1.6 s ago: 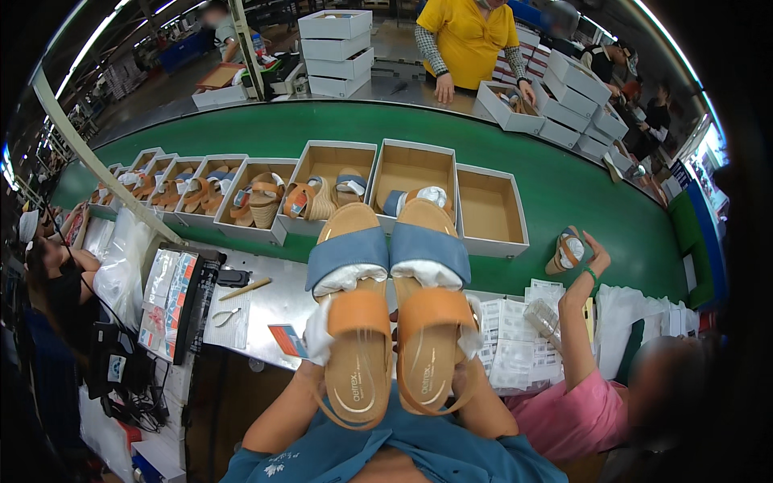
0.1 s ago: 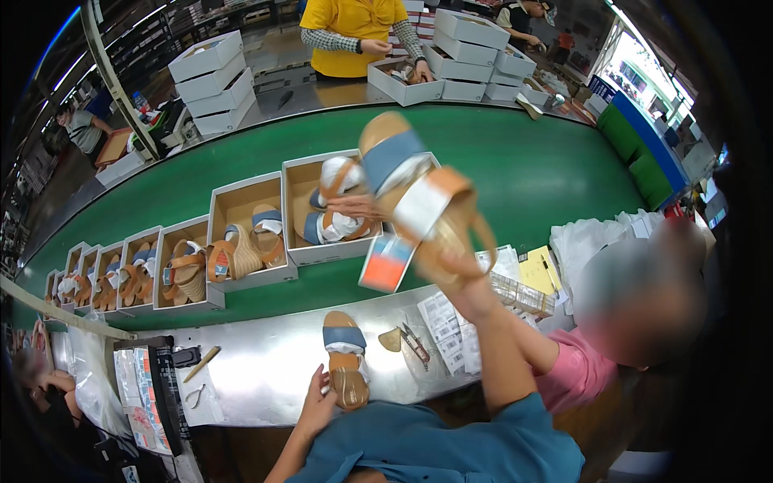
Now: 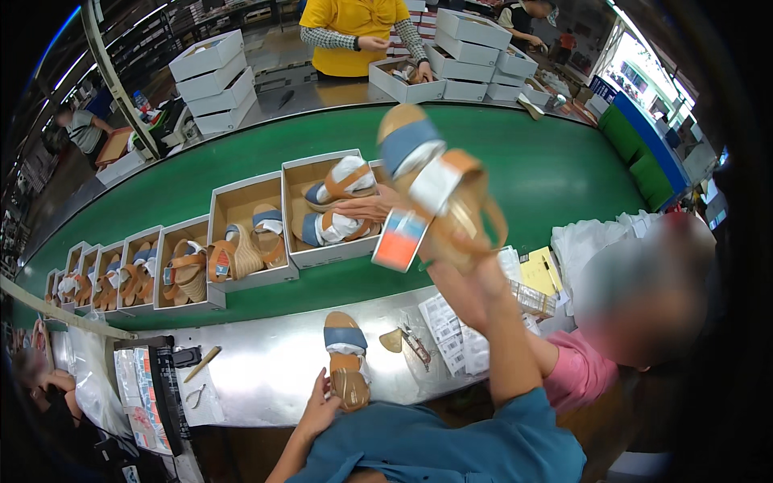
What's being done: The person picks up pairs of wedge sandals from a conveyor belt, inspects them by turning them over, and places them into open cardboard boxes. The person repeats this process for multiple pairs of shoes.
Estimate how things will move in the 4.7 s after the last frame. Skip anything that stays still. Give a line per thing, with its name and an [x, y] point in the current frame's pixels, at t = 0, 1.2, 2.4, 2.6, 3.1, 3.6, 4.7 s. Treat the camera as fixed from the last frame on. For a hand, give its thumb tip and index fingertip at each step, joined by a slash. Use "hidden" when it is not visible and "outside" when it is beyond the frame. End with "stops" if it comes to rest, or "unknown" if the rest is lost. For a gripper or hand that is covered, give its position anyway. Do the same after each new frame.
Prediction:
blue and tan wedge sandal with hang tag: [440, 188] [447, 174] [439, 154] [427, 124] [409, 77] [409, 77] hidden
blue and tan wedge sandal: [347, 359] [336, 248] [410, 161] [409, 132] [397, 79] [397, 79] hidden
open white shoe box: [421, 194] [421, 194] [423, 156] [415, 127] [375, 74] stops
paper-stuffed wedge sandal with hang tag: [338, 227] [338, 227] [338, 227] [338, 227] [338, 227] [351, 217] [349, 223]
paper-stuffed wedge sandal: [342, 182] [342, 182] [342, 182] [342, 182] [342, 182] [350, 186] [352, 164]
left hand: [339, 398]/[322, 369] [278, 244]/[323, 249] [339, 358]/[335, 337] [339, 364]/[335, 340] [360, 297]/[355, 279] [350, 215]/[354, 226] [331, 221]/[335, 222]
right hand: [460, 231]/[444, 215] [378, 294]/[397, 243] [428, 191]/[437, 190] [425, 156]/[428, 155] [394, 162]/[393, 159] [363, 162]/[360, 172] [374, 150]/[361, 173]

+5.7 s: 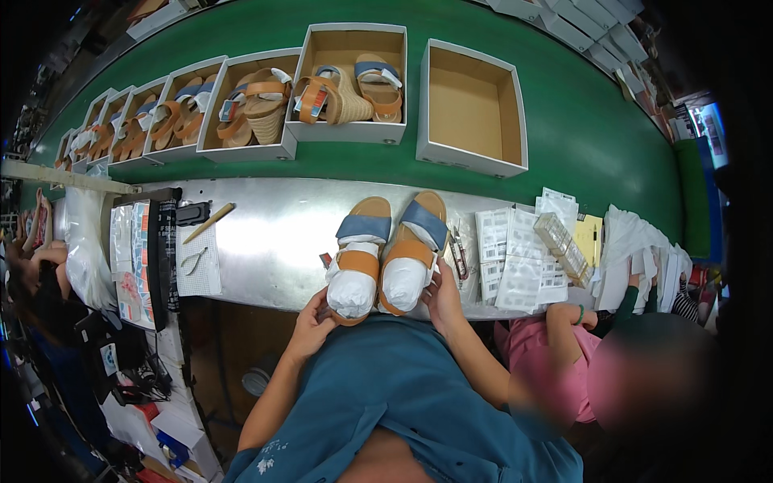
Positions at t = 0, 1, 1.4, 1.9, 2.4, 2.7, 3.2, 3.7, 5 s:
paper-stuffed wedge sandal with hang tag: [358, 260] [316, 269] [321, 284] [311, 291] [364, 266] [403, 244] [357, 272] [337, 273] [339, 276]
paper-stuffed wedge sandal: [413, 254] [440, 267] [452, 279] [424, 260] hidden hidden hidden [380, 234] [380, 234]
left hand: [338, 317]/[334, 286] [304, 276]/[350, 268] [304, 297]/[364, 295] [292, 297]/[361, 295] [271, 271]/[246, 287] [295, 265]/[286, 251] [209, 270]/[203, 268] [205, 271]/[202, 271] [202, 236]/[205, 229]
right hand: [441, 259]/[425, 259] [441, 251]/[400, 248] [437, 282]/[393, 291] [434, 252]/[410, 258] [436, 253]/[418, 221] [423, 270]/[416, 231] [381, 290]/[395, 237] [369, 299]/[387, 237] [370, 302]/[389, 244]

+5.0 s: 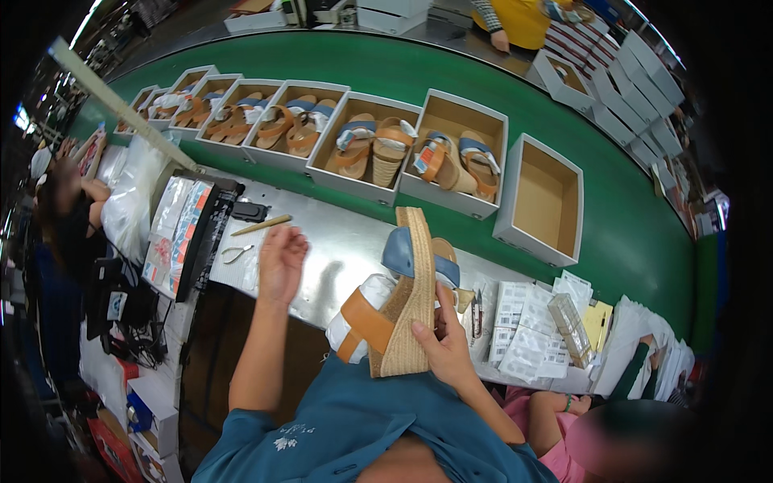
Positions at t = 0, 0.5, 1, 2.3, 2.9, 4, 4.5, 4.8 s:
paper-stuffed wedge sandal with hang tag: [394, 299] [386, 302] [385, 301] [384, 299] [386, 299] [382, 312] [407, 279] [419, 264]
left hand: [281, 232]/[285, 227] [340, 264]/[343, 248] [366, 275]/[371, 266] [371, 282]/[374, 269] [378, 290]/[376, 280] [396, 273]/[405, 260] [317, 252]/[329, 250] [357, 337]/[377, 316]
right hand: [415, 325]/[437, 286] [407, 330]/[430, 288] [402, 332]/[425, 290] [401, 331]/[426, 287] [402, 332]/[428, 289] [397, 334]/[420, 294] [429, 316]/[454, 279] [439, 298]/[467, 263]

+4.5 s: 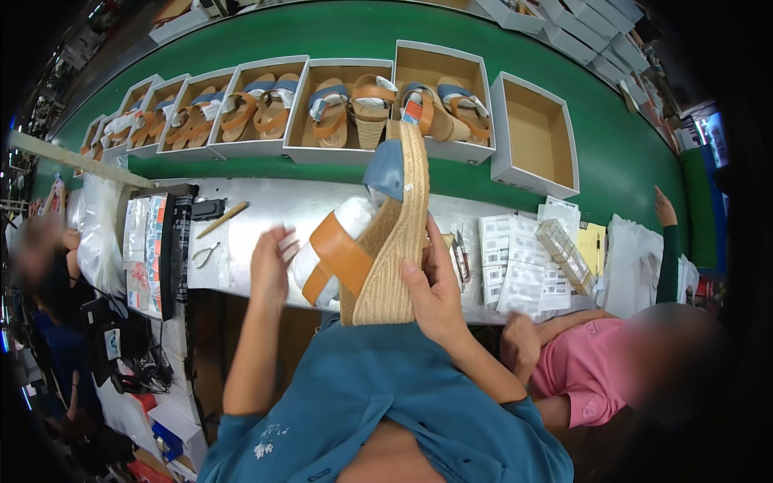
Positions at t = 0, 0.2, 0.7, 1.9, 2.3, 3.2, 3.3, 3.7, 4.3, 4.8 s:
paper-stuffed wedge sandal with hang tag: [377, 232] [387, 214] [460, 231] [542, 137] [528, 128] [442, 125] stops
paper-stuffed wedge sandal: [405, 223] [405, 223] [405, 223] [336, 239] [353, 185] [371, 125] [361, 140] [461, 146] [444, 171] [427, 188]
open white shoe box: [534, 134] [534, 134] [534, 134] [534, 134] [527, 120] [433, 118] stops
left hand: [279, 225]/[292, 220] [334, 304]/[354, 277] [429, 354]/[440, 336] [329, 227]/[332, 220] [331, 172]/[365, 183] [362, 142]/[395, 145] [360, 144]/[380, 142] [422, 188]/[384, 125] [415, 189]/[358, 101] [340, 166]/[331, 145]
right hand: [405, 267]/[426, 222] [410, 245]/[436, 202] [457, 234]/[406, 210] [530, 109]/[541, 105] [487, 108]/[483, 106] [410, 95]/[406, 95] [425, 107]/[417, 102] [462, 197]/[418, 188] [458, 218]/[397, 220] [451, 209]/[403, 218]

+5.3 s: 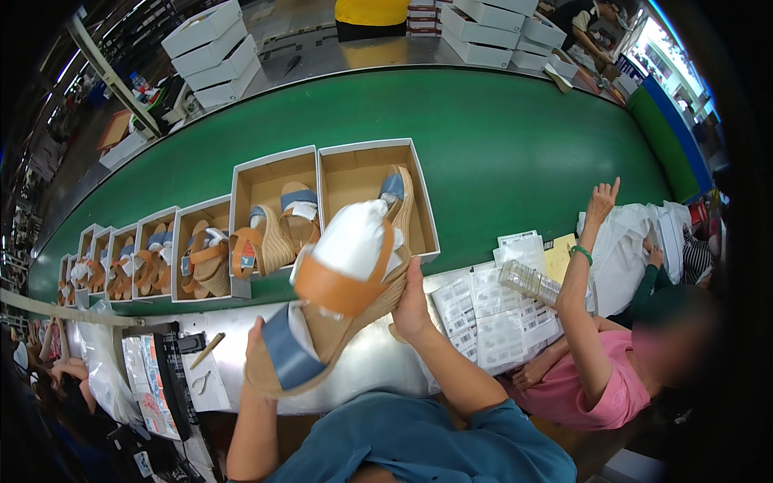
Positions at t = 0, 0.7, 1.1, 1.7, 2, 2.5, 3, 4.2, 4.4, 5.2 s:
paper-stuffed wedge sandal with hang tag: [394, 203] [394, 212] [404, 202] [403, 150] [406, 22] stops
paper-stuffed wedge sandal: [332, 296] [364, 188] [366, 191] [365, 153] [385, 21] stops
open white shoe box: [376, 202] [376, 202] [388, 199] [388, 153] [398, 29] stops
blue and tan wedge sandal with hang tag: [261, 243] [261, 243] [261, 243] [261, 243] [261, 243] [261, 243] [268, 235] [355, 340] [353, 332] [320, 349]
left hand: [248, 316]/[293, 305] [341, 180]/[343, 181] [360, 208]/[342, 197] [328, 304]/[328, 296] [325, 294]/[326, 286] [274, 267]/[282, 269] [287, 244]/[282, 250] [227, 399]/[223, 397] [216, 393]/[210, 392] [229, 342]/[231, 336]
right hand: [411, 256]/[377, 247] [390, 208]/[424, 188] [403, 220]/[419, 203] [401, 196]/[409, 198] [385, 201]/[381, 196] [331, 245]/[322, 232] [328, 252]/[322, 237] [374, 350]/[376, 329] [371, 346]/[373, 324] [340, 374]/[359, 327]

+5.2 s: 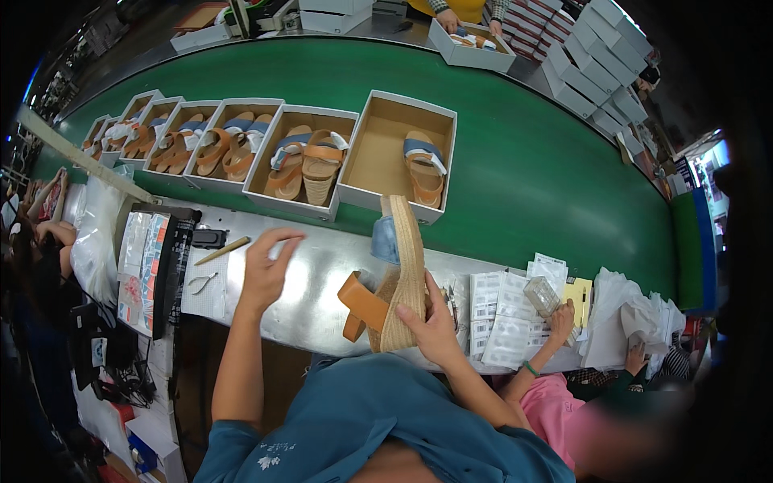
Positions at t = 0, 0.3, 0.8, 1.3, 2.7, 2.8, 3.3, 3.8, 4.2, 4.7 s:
blue and tan wedge sandal with hang tag: [389, 278] [381, 290] [379, 288] [438, 282] [378, 160] [383, 151] [438, 163] [453, 167] stops
blue and tan wedge sandal: [424, 168] [424, 168] [424, 168] [424, 168] [442, 150] [468, 140] [520, 189] [415, 207] [383, 218] [381, 283]
left hand: [291, 243]/[295, 237] [377, 246]/[381, 239] [372, 229]/[376, 177] [401, 296]/[392, 245] [363, 195]/[364, 190] [371, 178]/[371, 177] [427, 168]/[419, 175] [399, 181]/[453, 210] [367, 196]/[440, 221] [372, 251]/[436, 293]
right hand: [399, 307]/[421, 273] [393, 318]/[409, 277] [391, 324]/[416, 279] [437, 294]/[389, 298] [459, 148]/[455, 153] [491, 148]/[484, 152] [545, 233]/[537, 223] [424, 316]/[430, 301] [457, 272]/[462, 254] [466, 255]/[471, 208]

